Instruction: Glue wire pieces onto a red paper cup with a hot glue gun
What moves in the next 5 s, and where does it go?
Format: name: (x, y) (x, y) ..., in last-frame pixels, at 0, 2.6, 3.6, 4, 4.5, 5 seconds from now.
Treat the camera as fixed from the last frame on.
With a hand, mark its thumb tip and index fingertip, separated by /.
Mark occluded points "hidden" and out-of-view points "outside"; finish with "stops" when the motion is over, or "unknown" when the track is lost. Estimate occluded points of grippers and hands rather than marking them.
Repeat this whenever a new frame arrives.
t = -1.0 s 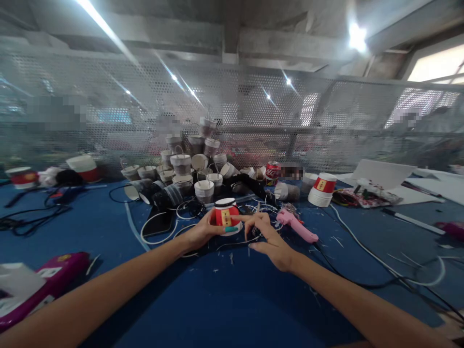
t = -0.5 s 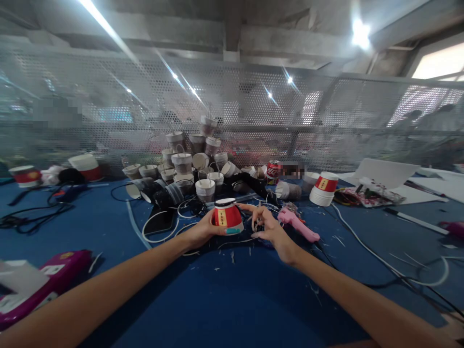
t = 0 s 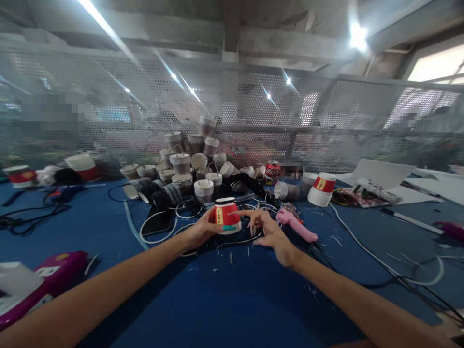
pink hot glue gun: (294, 222) (260, 224) (264, 221) (264, 219) (265, 216) (263, 220)
right hand: (260, 241)/(255, 229) (258, 234)/(268, 238) (259, 229)/(261, 232) (260, 227)/(266, 230) (260, 225)/(261, 226) (260, 229)/(265, 233)

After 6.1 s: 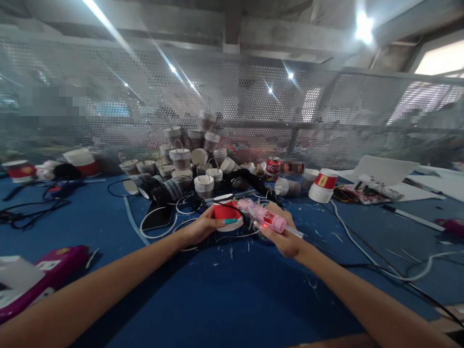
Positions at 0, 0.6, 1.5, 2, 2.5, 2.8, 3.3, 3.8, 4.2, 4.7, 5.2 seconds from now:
pink hot glue gun: (264, 215) (263, 216) (261, 218) (264, 212) (278, 209) (281, 212) (295, 223) stops
left hand: (226, 224)/(231, 207) (229, 224)/(231, 207) (230, 223)/(231, 207) (228, 224)/(232, 206) (231, 220)/(229, 205) (232, 221)/(228, 205) (236, 226)/(229, 207) (233, 227)/(230, 204) (231, 224)/(230, 204) (228, 230)/(231, 204) (225, 230)/(230, 206)
right hand: (259, 223)/(260, 226) (259, 224)/(263, 228) (258, 227)/(264, 232) (260, 221)/(260, 224) (278, 215)/(284, 212) (278, 210)/(284, 205) (258, 249)/(238, 233) (268, 228)/(263, 214) (256, 244)/(246, 233) unknown

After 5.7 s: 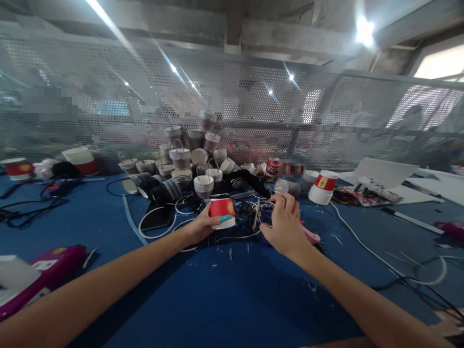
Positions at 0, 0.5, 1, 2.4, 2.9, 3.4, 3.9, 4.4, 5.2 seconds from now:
red and white paper cup with black wire: (223, 212) (219, 202) (225, 212) (226, 212) stops
pink hot glue gun: (306, 231) (284, 207) (265, 215) (264, 213) (259, 218) (261, 215) (264, 210) (276, 216) (290, 227)
left hand: (224, 221)/(226, 204) (225, 213)/(220, 195) (227, 221)/(227, 205) (231, 222)/(228, 205) (234, 223)/(229, 204) (232, 221)/(228, 204) (229, 225)/(229, 205) (233, 228)/(227, 204) (235, 230)/(232, 204)
right hand: (270, 221)/(273, 205) (285, 212)/(293, 209) (258, 221)/(262, 226) (258, 222)/(262, 227) (255, 228)/(260, 232) (256, 224)/(265, 229) (260, 216)/(264, 222) (277, 220)/(281, 209) unknown

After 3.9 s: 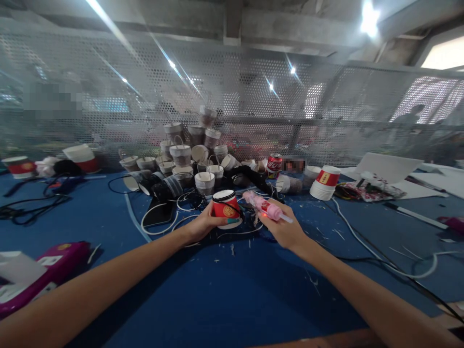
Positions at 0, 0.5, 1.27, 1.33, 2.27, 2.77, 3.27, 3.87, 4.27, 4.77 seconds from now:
pink hot glue gun: (265, 206) (277, 212) (292, 223) stops
right hand: (261, 212)/(265, 218) (278, 216)/(282, 205) unknown

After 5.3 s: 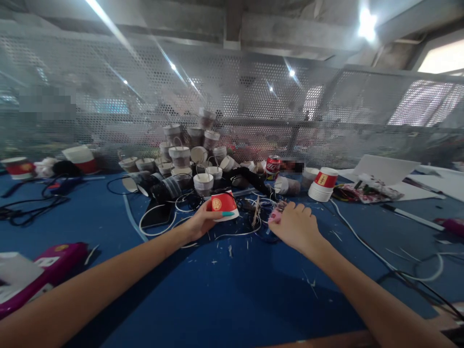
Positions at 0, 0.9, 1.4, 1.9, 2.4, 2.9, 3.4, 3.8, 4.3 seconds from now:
pink hot glue gun: (278, 214) (265, 209) (262, 211) (265, 206) (266, 205) (266, 205) (262, 211) (261, 210) (283, 208)
left hand: (225, 215)/(228, 200) (227, 219)/(230, 205) (230, 223)/(228, 210) (227, 221)/(228, 207) (224, 221)/(231, 203) (224, 224)/(234, 208) (229, 222)/(228, 209) (229, 220)/(230, 206) (228, 215)/(224, 202)
right hand: (273, 220)/(284, 210) (260, 217)/(256, 224) (257, 220)/(256, 231) (259, 216)/(261, 226) (261, 214)/(266, 226) (261, 214)/(264, 224) (257, 221)/(260, 232) (257, 220)/(261, 232) (282, 216)/(289, 210)

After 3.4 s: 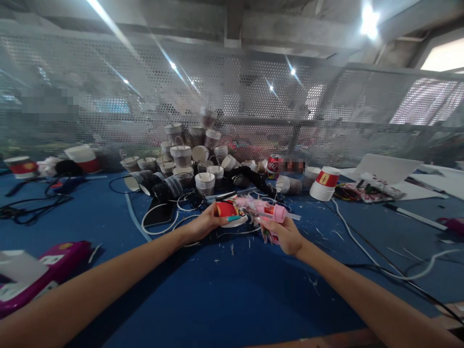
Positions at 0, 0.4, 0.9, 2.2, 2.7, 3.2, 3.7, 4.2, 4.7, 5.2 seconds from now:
pink hot glue gun: (264, 210) (264, 209) (284, 207) (302, 219) (302, 219) (302, 219) (302, 219) (302, 219) (302, 219) (292, 204)
right hand: (259, 220)/(262, 230) (259, 218)/(263, 230) (283, 215)/(291, 209) (266, 210)/(263, 208) (254, 232)/(246, 222) (261, 223)/(255, 213) (266, 213)/(264, 207) (270, 209)/(275, 200) (275, 210)/(277, 197) (290, 210)/(295, 206)

